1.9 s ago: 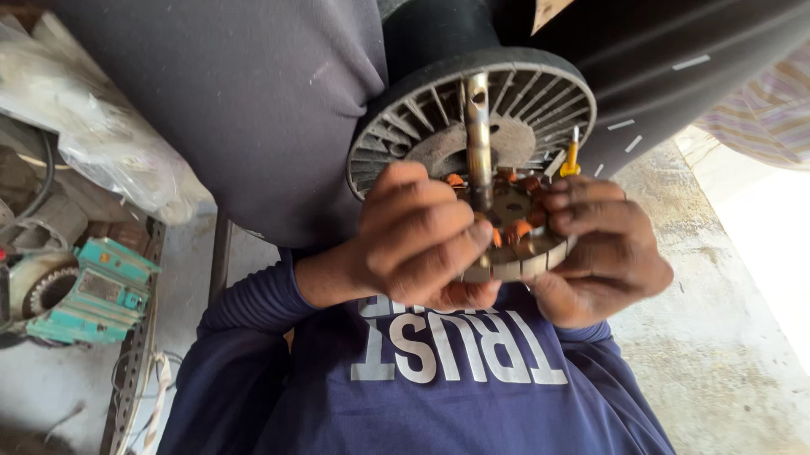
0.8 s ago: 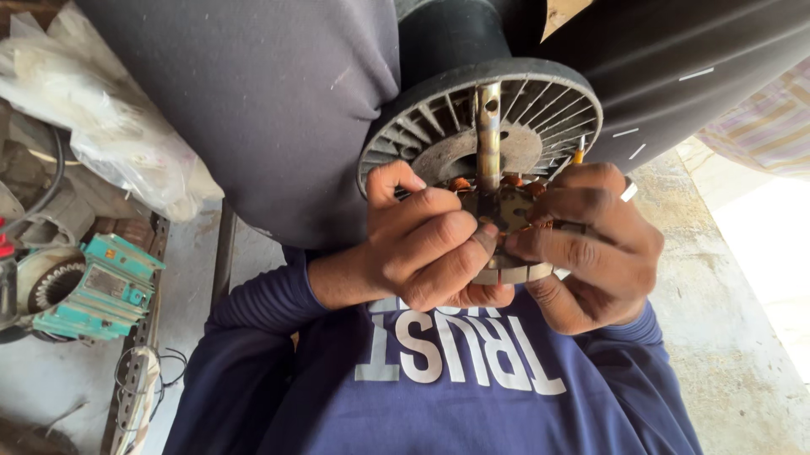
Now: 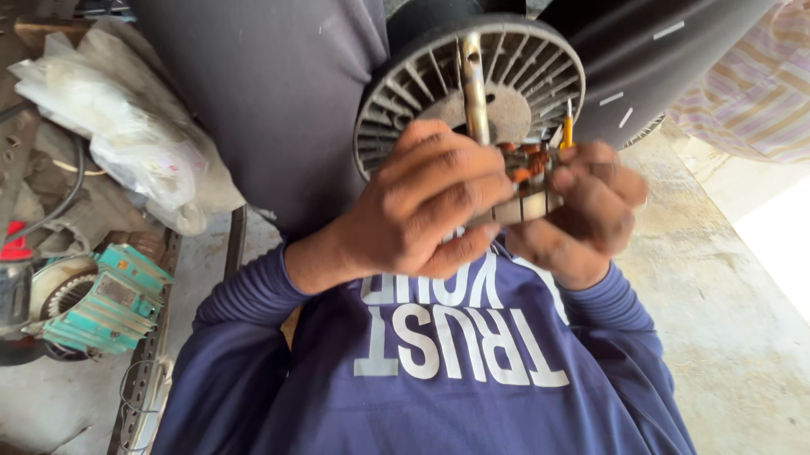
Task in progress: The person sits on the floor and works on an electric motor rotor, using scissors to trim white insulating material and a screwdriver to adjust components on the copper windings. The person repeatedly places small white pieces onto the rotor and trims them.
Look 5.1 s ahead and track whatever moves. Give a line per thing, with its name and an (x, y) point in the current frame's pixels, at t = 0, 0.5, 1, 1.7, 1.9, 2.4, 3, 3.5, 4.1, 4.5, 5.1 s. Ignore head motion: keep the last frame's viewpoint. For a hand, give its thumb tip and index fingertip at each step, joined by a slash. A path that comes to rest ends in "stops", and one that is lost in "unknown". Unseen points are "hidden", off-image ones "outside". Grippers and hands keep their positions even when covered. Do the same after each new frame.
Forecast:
motor rotor with copper windings: (504, 185) (497, 186) (501, 182) (501, 182) (501, 182) (501, 182) (501, 182) (501, 182) (501, 182) (501, 182) (494, 202)
small white insulation piece: hidden hidden hidden (481, 274) (488, 290) (490, 300) (493, 315) (498, 315) (499, 316) (503, 305) (531, 247)
left hand: (498, 219)/(509, 181) (507, 224)/(492, 181) (413, 276)/(410, 189) (478, 307)/(470, 299) (483, 310)/(477, 300) (492, 320)/(483, 313) (494, 323)/(489, 320) (490, 323)/(492, 308) (503, 337)/(493, 338) (499, 319)/(485, 301) (486, 249)/(481, 202)
right hand: (499, 201)/(528, 223) (506, 214)/(546, 223) (519, 236)/(516, 248) (483, 269)/(490, 249) (485, 284)/(490, 272) (502, 291)/(495, 276) (490, 319)/(498, 300) (502, 318)/(509, 310) (500, 306)/(502, 293) (493, 300)/(504, 283) (533, 238)/(548, 247)

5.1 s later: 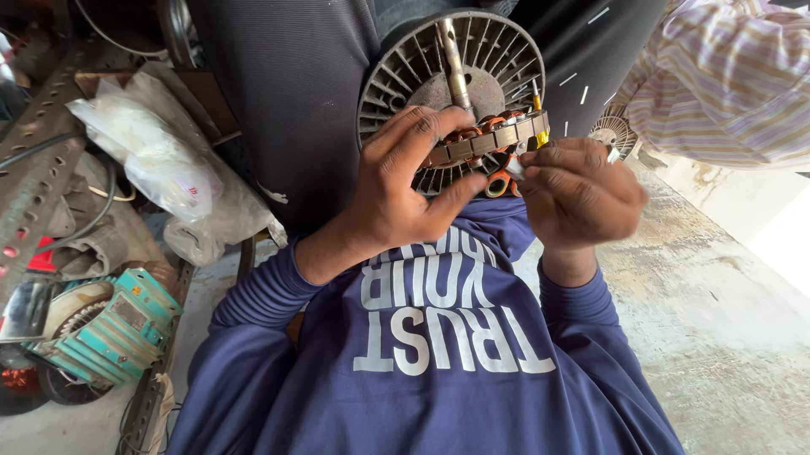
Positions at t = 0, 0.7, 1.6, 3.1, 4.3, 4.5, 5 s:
motor rotor with copper windings: (481, 142) (472, 134) (479, 153) (494, 151) (486, 187) (478, 189) (480, 172)
orange-handled scissors: (502, 177) (502, 177) (502, 177) (502, 177) (525, 211) (522, 210) (510, 223)
small white insulation piece: (515, 166) (488, 149) hidden hidden hidden hidden hidden
left hand: (476, 171)/(465, 122) (472, 153)/(465, 137) (477, 172)/(471, 131) (510, 176)/(497, 137) (446, 222)/(435, 218) (445, 230)/(432, 215) (437, 227)/(430, 214)
right hand: (515, 157)/(529, 163) (494, 145)/(501, 145) (491, 166)/(521, 165) (530, 178)/(544, 158) (511, 228)/(528, 214) (500, 228)/(531, 202) (512, 250)/(520, 217)

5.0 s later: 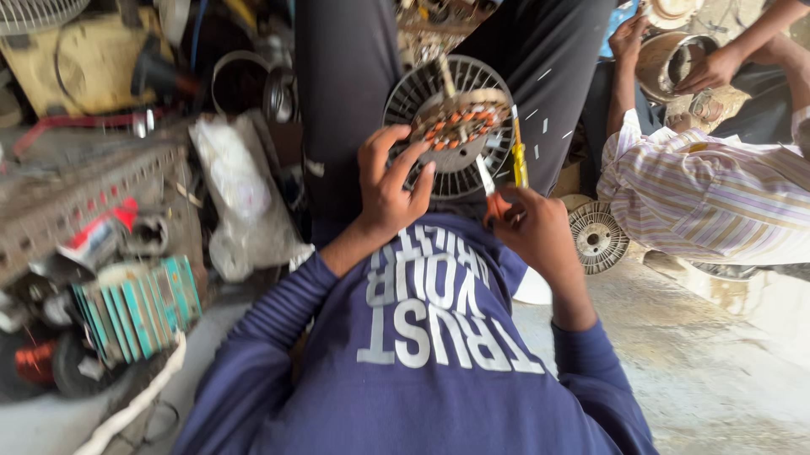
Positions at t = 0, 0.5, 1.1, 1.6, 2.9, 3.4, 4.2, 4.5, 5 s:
motor rotor with copper windings: (461, 119) (475, 106) stops
orange-handled scissors: (494, 196) (591, 170) (565, 142) (564, 142) (555, 160) (547, 163) (485, 182) stops
small white insulation piece: hidden hidden hidden hidden (313, 166) (453, 164) (471, 163) stops
left hand: (428, 165)/(422, 145) (396, 67)/(378, 43) (231, 208)/(232, 200) (237, 191)/(241, 191) (297, 159)/(296, 157) (444, 161)/(447, 149) (468, 163)/(469, 161) stops
right hand: (496, 221)/(500, 189) (569, 225)/(554, 192) (562, 163)/(569, 138) (552, 172)/(564, 149) (545, 176)/(560, 147) (525, 202)/(541, 174) (458, 225)/(466, 191) (461, 226)/(467, 199) (459, 219)/(466, 199)

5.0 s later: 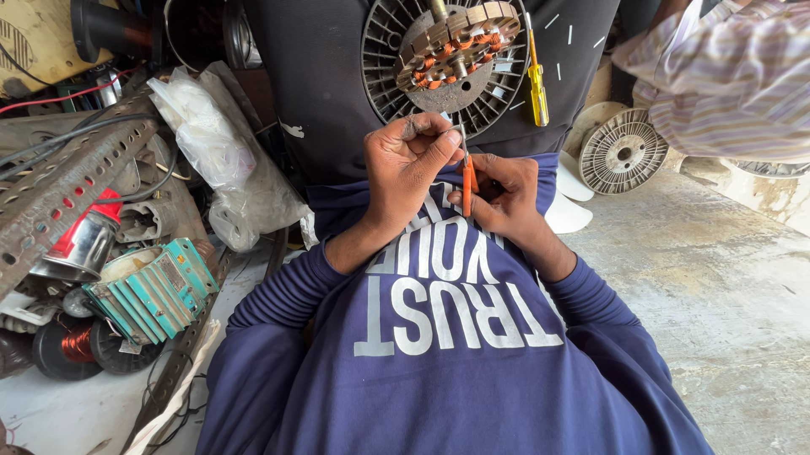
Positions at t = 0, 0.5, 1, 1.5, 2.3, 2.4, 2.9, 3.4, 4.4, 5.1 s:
orange-handled scissors: (467, 162) (476, 168) (478, 162) (481, 163) (511, 132) (506, 138) (487, 145) (475, 153) (477, 158) (469, 159)
small white insulation piece: hidden hidden hidden hidden (443, 125) (443, 129) (450, 132) (462, 122) (461, 128) (450, 125)
left hand: (452, 135)/(453, 132) (456, 131)/(445, 103) (460, 128)/(440, 112) (459, 130)/(439, 115) (428, 135)/(425, 116) (439, 139)/(440, 124) (449, 144)/(447, 139) (458, 125)/(456, 116) (458, 127)/(447, 116) (447, 130)/(440, 120)
right hand: (450, 191)/(457, 165) (466, 200)/(474, 163) (466, 202)/(473, 166) (471, 198)/(477, 166) (495, 170)/(505, 146) (492, 174)/(501, 146) (480, 185)/(487, 152) (461, 192)/(469, 157) (468, 192)/(474, 161) (460, 195)/(468, 160)

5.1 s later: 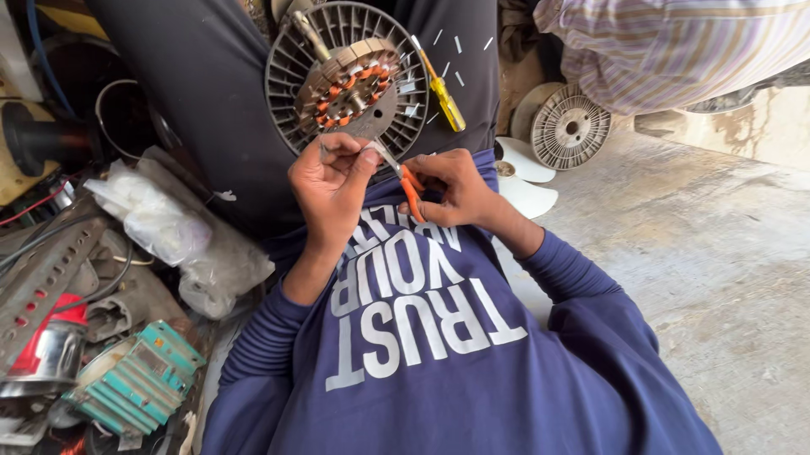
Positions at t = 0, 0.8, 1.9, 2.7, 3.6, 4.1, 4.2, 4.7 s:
orange-handled scissors: (404, 173) (417, 168) (441, 134) (413, 166) (411, 161) stops
small white insulation piece: hidden hidden (334, 140) (378, 138) stops
left hand: (372, 153)/(363, 145) (380, 148)/(376, 149) (335, 140)/(323, 132) (374, 139)/(370, 138) (375, 137)/(373, 139) (372, 134)/(364, 119) (375, 134)/(369, 126) (373, 132)/(369, 131)
right hand: (404, 209)/(404, 175) (404, 204)/(405, 167) (428, 171)/(433, 147) (407, 201)/(406, 168) (398, 192)/(405, 172) stops

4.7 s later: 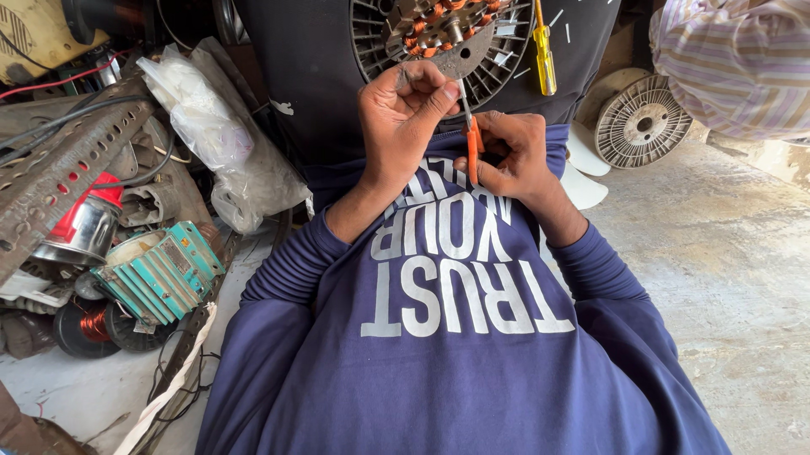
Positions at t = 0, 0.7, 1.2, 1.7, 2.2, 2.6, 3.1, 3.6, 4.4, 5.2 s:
orange-handled scissors: (471, 126) (532, 72) (509, 76) (509, 83) stops
small white insulation piece: (459, 87) (453, 94) (459, 101) (482, 118) (478, 122) (480, 128) (484, 138) (493, 146) (490, 120) (464, 29)
left hand: (454, 86)/(449, 84) (452, 96)/(446, 89) (452, 102)/(447, 93) (476, 111)/(463, 102) (473, 130)/(456, 122) (476, 130)/(471, 119) (486, 142)/(480, 140) (496, 139)/(485, 140) (489, 122)/(480, 111) (430, 30)/outside
right hand: (456, 163)/(466, 133) (507, 92)/(536, 80) (502, 107)/(507, 90) (500, 117)/(493, 111) (485, 132)/(487, 119) (483, 132)/(485, 126) (491, 144)/(497, 133) (503, 151)/(500, 144) (488, 130)/(497, 112) (469, 20)/(473, 23)

